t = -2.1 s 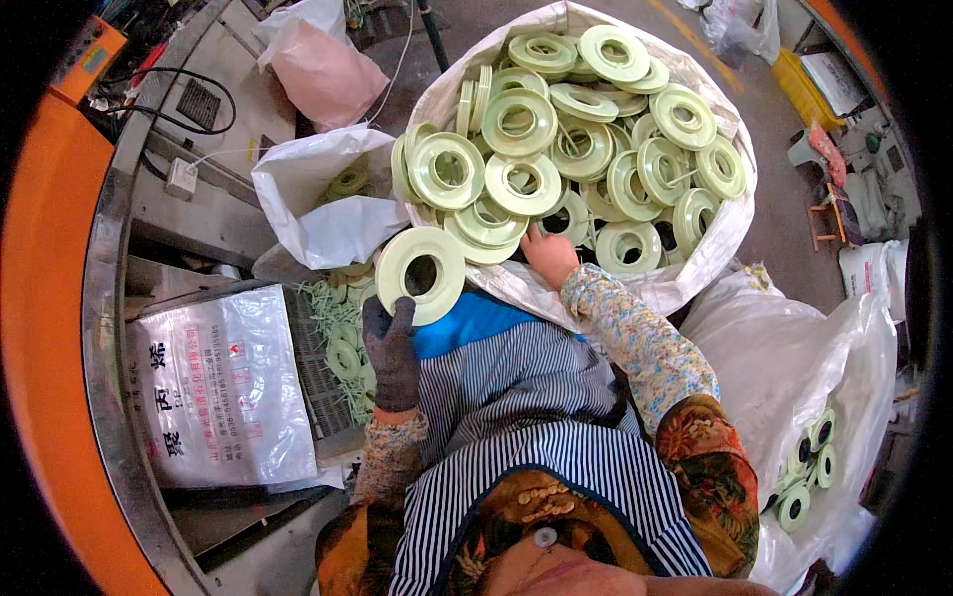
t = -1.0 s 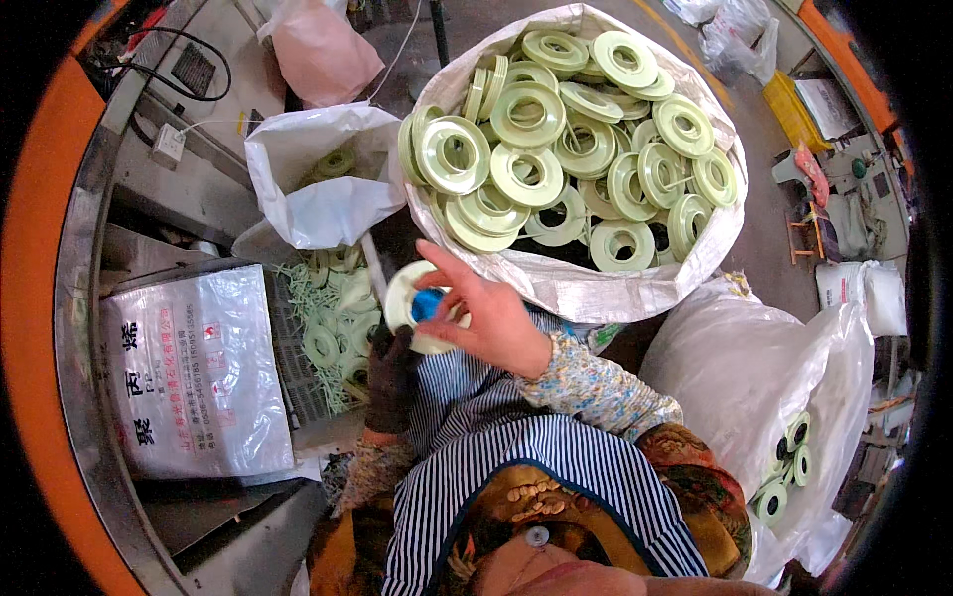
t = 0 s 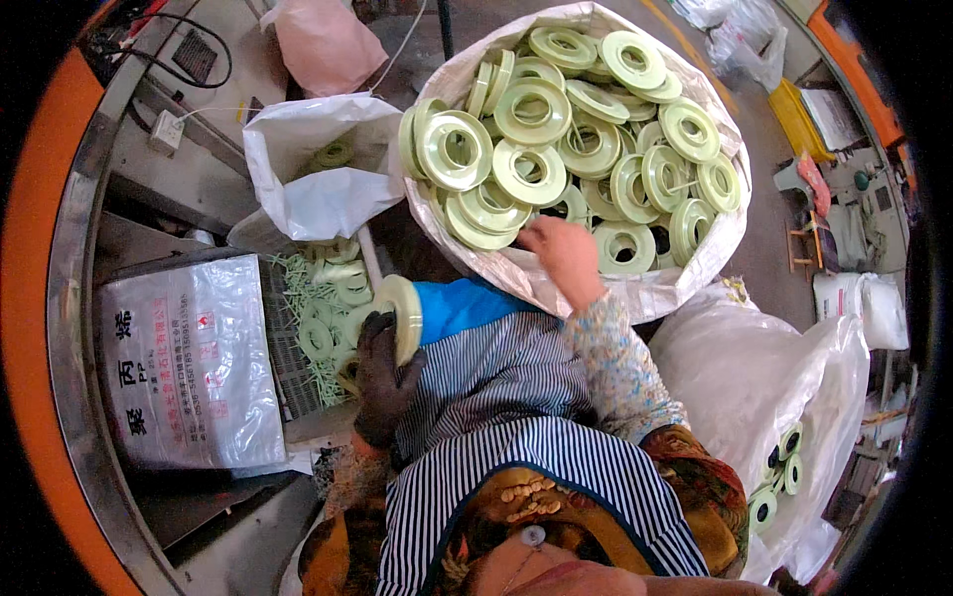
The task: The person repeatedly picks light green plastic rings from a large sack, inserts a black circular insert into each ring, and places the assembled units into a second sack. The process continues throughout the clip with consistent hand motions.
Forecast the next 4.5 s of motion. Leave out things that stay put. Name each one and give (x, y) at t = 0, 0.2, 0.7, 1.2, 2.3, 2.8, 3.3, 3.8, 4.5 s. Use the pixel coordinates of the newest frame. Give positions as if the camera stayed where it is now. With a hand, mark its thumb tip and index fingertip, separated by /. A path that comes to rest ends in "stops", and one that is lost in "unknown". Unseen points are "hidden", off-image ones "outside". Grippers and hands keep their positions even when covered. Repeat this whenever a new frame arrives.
light green plastic ring: (398, 319) (394, 325) (439, 299) (455, 297) (503, 298) (514, 310) (521, 307) (520, 313) (697, 306)
black circular insert: hidden hidden hidden hidden (523, 302) (536, 316) (539, 306) (536, 315) hidden
left hand: (418, 353)/(394, 320) (380, 344)/(380, 320) (426, 319)/(432, 295) (456, 327)/(447, 288) (511, 323)/(501, 282) (521, 335)/(510, 288) (504, 329)/(508, 294) (514, 332)/(510, 299) (570, 267)/(564, 242)
right hand: (527, 244)/(536, 239) (541, 249)/(538, 235) (527, 260)/(536, 243) (539, 251)/(545, 242) (523, 330)/(525, 261) (543, 349)/(530, 279) (519, 341)/(556, 265) (535, 343)/(560, 295) (700, 315)/(686, 275)

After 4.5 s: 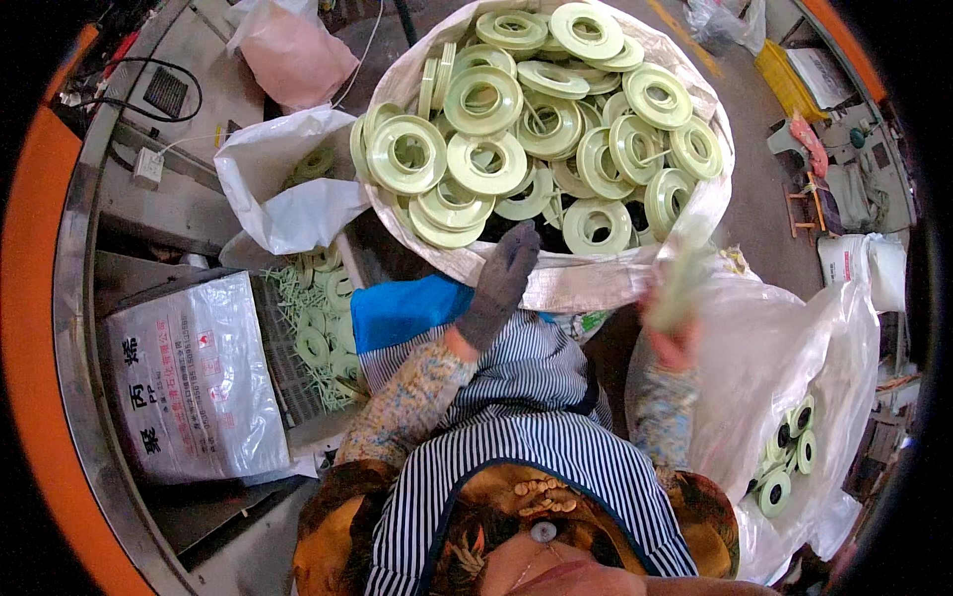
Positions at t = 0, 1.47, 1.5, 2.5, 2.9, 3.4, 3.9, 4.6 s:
light green plastic ring: hidden (472, 264) (475, 263) (470, 277) (473, 281) (462, 280) (470, 282) (483, 294)
black circular insert: hidden hidden hidden hidden hidden hidden (491, 280) (502, 297)
light green plastic ring: hidden hidden hidden (622, 118) (578, 83) (559, 82) stops
left hand: (539, 254)/(533, 229) (454, 265)/(456, 244) (466, 270)/(460, 244) (461, 292)/(451, 262) (468, 302)/(457, 263) (461, 304)/(439, 264) (456, 280)/(459, 254) (490, 313)/(477, 263)
right hand: (681, 293)/(663, 251) (528, 242)/(538, 233) (527, 246)/(536, 236) (621, 171)/(629, 150) (580, 113)/(588, 92) (540, 238)/(541, 238) (509, 257)/(500, 240) (495, 337)/(499, 261)

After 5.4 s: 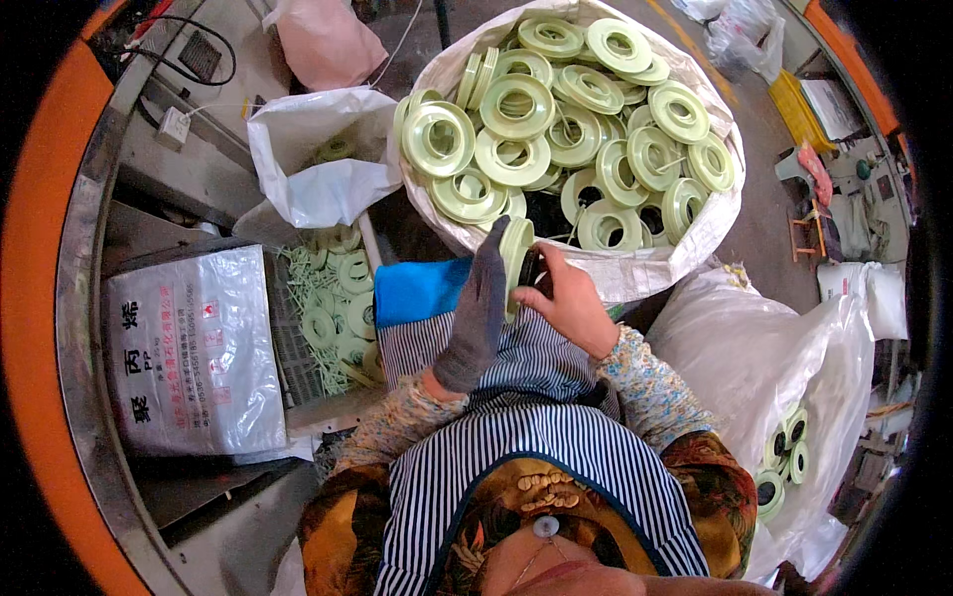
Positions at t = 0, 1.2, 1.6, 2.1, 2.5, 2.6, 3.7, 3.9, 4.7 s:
light green plastic ring: (468, 191) (466, 191) (435, 229) (495, 262) (504, 266) (505, 267) (830, 404) (856, 418) hidden
black circular insert: hidden hidden (543, 218) (513, 266) (524, 274) (525, 274) (837, 408) (860, 421) hidden
light green plastic ring: hidden (522, 206) (522, 206) (522, 206) (522, 206) (522, 206) (522, 206) (539, 204) (469, 214)
left hand: (512, 272)/(508, 232) (450, 215)/(430, 214) (405, 212)/(403, 208) (482, 267)/(486, 236) (503, 286)/(501, 242) (501, 284)/(493, 242) (501, 252)/(476, 221) (522, 252)/(519, 220) (452, 277)/(445, 250)
right hand: (517, 291)/(529, 252) (542, 236)/(551, 227) (526, 241)/(539, 234) (508, 301)/(505, 231) (520, 309)/(517, 242) (519, 308)/(517, 242) (774, 290)/(757, 238) (608, 220)/(597, 212) (539, 221)/(540, 219)

